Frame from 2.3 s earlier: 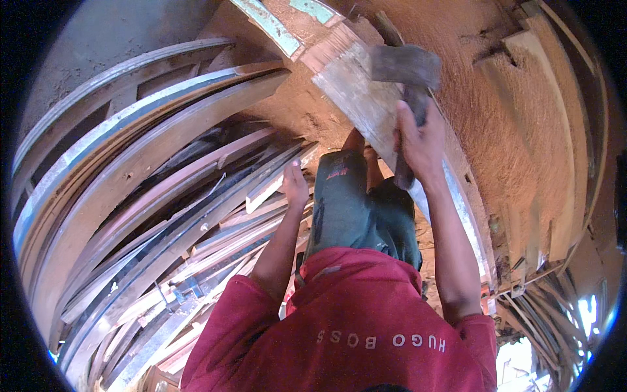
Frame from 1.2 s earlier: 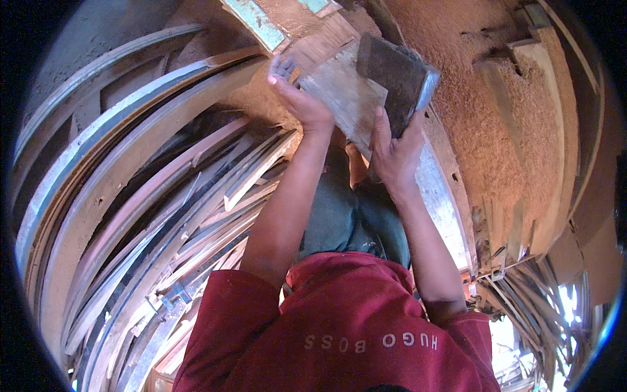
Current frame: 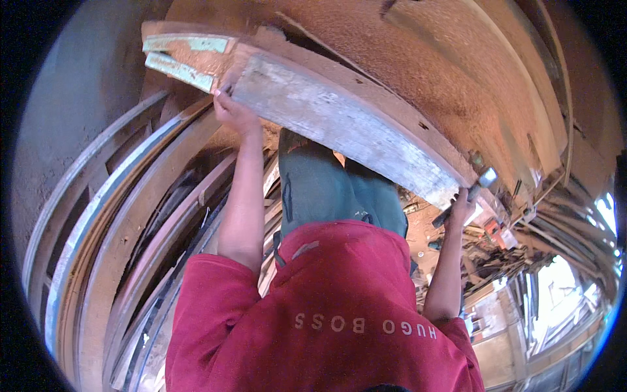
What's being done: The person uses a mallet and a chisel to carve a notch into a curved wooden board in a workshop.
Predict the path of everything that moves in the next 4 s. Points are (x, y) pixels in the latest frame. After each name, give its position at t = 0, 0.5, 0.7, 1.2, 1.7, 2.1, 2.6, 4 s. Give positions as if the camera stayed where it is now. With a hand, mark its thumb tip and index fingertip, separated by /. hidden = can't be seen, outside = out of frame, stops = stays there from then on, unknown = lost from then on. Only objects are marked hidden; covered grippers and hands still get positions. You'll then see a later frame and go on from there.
hatchet-like metal mallet: (473, 191) (464, 224) (462, 225) (471, 223) (493, 212) (506, 189) (498, 174) (487, 207)
weathered gray-white wooden board: (343, 122) (375, 142) (386, 147) (387, 149) (397, 151) (396, 126) (398, 115) (400, 164)
left hand: (216, 92)/(226, 83) (226, 87)/(230, 86) (223, 84)/(225, 85) (217, 82)/(221, 83) (231, 66)/(212, 60) (263, 35)/(236, 25) (278, 17)/(249, 10) (232, 67)/(199, 76)
right hand: (462, 187)/(462, 189) (465, 216)/(458, 221) (466, 217)/(460, 221) (473, 217)/(467, 217) (494, 208)/(489, 209) (503, 184)/(502, 185) (491, 178)/(497, 179) (481, 208)/(483, 211)

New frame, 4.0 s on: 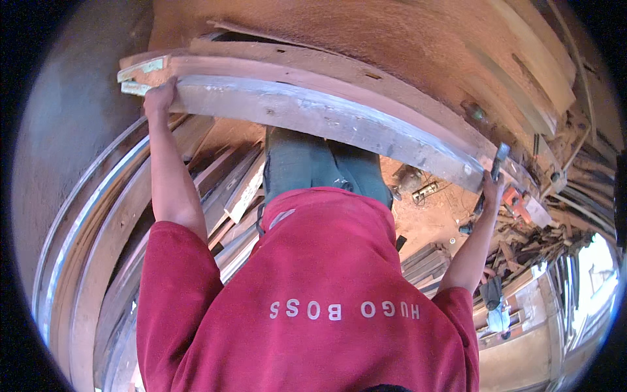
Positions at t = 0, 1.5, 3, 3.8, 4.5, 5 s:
hatchet-like metal mallet: (496, 169) hidden (531, 227) (527, 218) (490, 253) (476, 247)
weathered gray-white wooden board: (333, 118) (392, 113) hidden (382, 105) stops
wooden-handled chisel: hidden hidden hidden hidden (550, 246) (494, 267)
left hand: (175, 76)/(159, 90) (355, 146)/(377, 127) (519, 153)/(518, 149) (517, 140)/(514, 141) (545, 251)/(541, 248) (489, 266)/(493, 262)
right hand: (487, 169)/(493, 174) (294, 233)/(294, 235) (523, 233)/(528, 233) (521, 227)/(527, 224) (484, 255)/(487, 253) (423, 257)/(424, 255)

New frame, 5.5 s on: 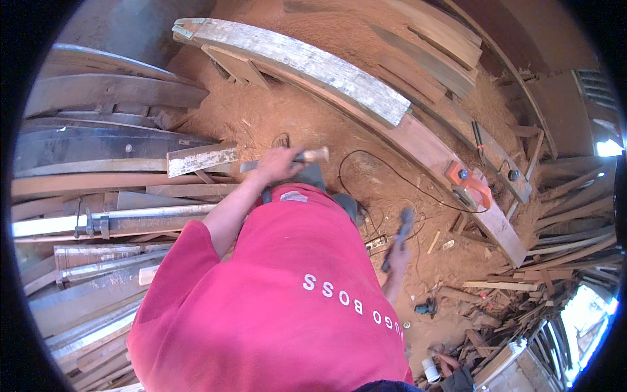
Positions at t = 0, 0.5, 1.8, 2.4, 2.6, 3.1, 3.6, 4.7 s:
hatchet-like metal mallet: (403, 233) (388, 116) (272, 51) (329, 36) (269, 50) (250, 56) (236, 53) (308, 37)
wooden-handled chisel: (286, 160) (204, 149) (185, 123) (252, 58) (217, 59) (202, 47) (204, 47) (230, 17)
left hand: (302, 170)/(300, 157) (206, 157)/(202, 158) (189, 126)/(184, 123) (253, 61)/(254, 54) (218, 63)/(218, 55) (202, 52)/(206, 41) (203, 52)/(206, 41) (234, 9)/(234, 13)
right hand: (393, 239)/(392, 243) (387, 118)/(385, 122) (266, 56)/(272, 60) (310, 48)/(321, 42) (259, 63)/(273, 55) (228, 65)/(246, 61) (226, 61)/(241, 57) (289, 45)/(303, 46)

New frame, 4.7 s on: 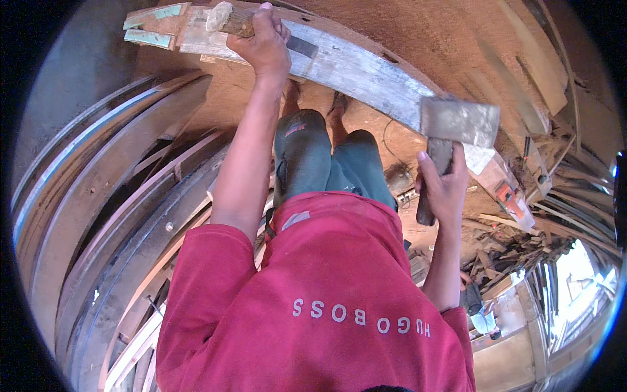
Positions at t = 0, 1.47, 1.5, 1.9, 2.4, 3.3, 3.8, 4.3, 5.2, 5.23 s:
hatchet-like metal mallet: (449, 140) outside outside (414, 52) (455, 159) (508, 170) (502, 148) (562, 244) (460, 139) (458, 137)
wooden-handled chisel: (260, 29) (282, 19) (283, 19) (267, 22) (398, 67) (379, 71) (380, 72) (379, 71) (381, 79) (383, 79)
left hand: (262, 7)/(264, 18) (306, 4)/(302, 7) (304, 3)/(299, 6) outside/(261, 0) (434, 88)/(420, 66) (404, 80)/(391, 65) (405, 84)/(390, 70) (405, 85)/(387, 71) (408, 96)/(406, 81) (409, 99)/(407, 83)
right hand: (424, 153)/(436, 146) (308, 6)/outside (320, 7)/outside (408, 86)/(422, 76) (437, 168)/(441, 173) (481, 184)/(479, 184) (461, 161)/(481, 146) (519, 201)/(507, 199) (439, 146)/(440, 151) (439, 145)/(440, 151)

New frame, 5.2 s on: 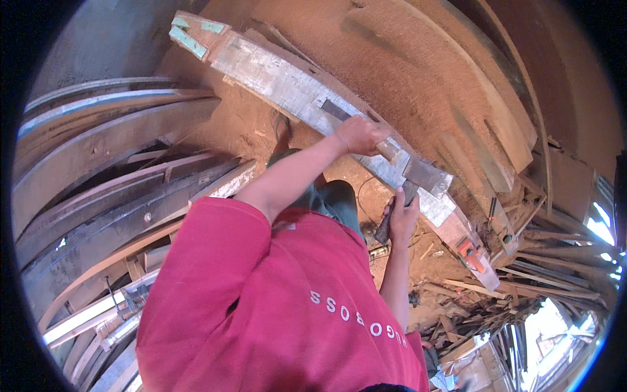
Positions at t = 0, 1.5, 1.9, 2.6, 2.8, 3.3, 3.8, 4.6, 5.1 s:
hatchet-like metal mallet: (417, 184) (403, 193) (404, 193) (408, 157) (392, 100) (297, 45) (276, 48) (347, 69) (375, 155)
wooden-handled chisel: (361, 130) (285, 68) (305, 65) (287, 71) (298, 69) (289, 69) (288, 68) (289, 72) (285, 73)
left hand: (379, 149)/(380, 136) (304, 67)/(304, 56) (326, 67)/(319, 55) (295, 49)/(288, 53) (311, 55)/(303, 53) (306, 59)/(298, 56) (303, 56)/(295, 52) (296, 51)/(284, 51) (278, 43)/(278, 50)
right hand: (400, 190)/(400, 196) (388, 192)/(389, 198) (390, 193)/(389, 199) (393, 167)/(397, 172) (376, 122)/(389, 120) (322, 72)/(331, 58) (288, 58)/(289, 31) (339, 100)/(355, 95) (363, 168)/(376, 165)

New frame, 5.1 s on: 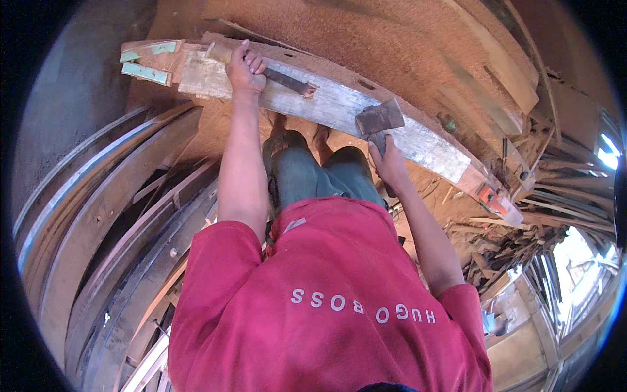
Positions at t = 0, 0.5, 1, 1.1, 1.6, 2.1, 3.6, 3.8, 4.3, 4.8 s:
hatchet-like metal mallet: (379, 127) (378, 129) (379, 123) (379, 125) (281, 137) (365, 115) (395, 166) (393, 165) (397, 164) (352, 121)
wooden-handled chisel: (260, 71) (300, 105) (342, 133) (338, 106) (207, 80) (214, 94) (300, 82) (292, 65) (245, 113) (227, 190)
left hand: (241, 41)/(243, 49) (310, 105)/(310, 95) (342, 126)/(350, 119) (334, 102)/(342, 92) (212, 86)/(204, 66) (212, 101)/(210, 74) (304, 89)/(298, 76) (301, 72)/(292, 56) (259, 111)/(243, 106) (237, 190)/(225, 187)
right hand: (370, 145)/(382, 136) (370, 144)/(382, 134) (370, 143)/(382, 134) (369, 144)/(382, 135) (290, 170)/(295, 148) (343, 133)/(349, 131) (396, 191)/(400, 172) (395, 190)/(399, 173) (396, 183)/(403, 170) (344, 129)/(347, 134)

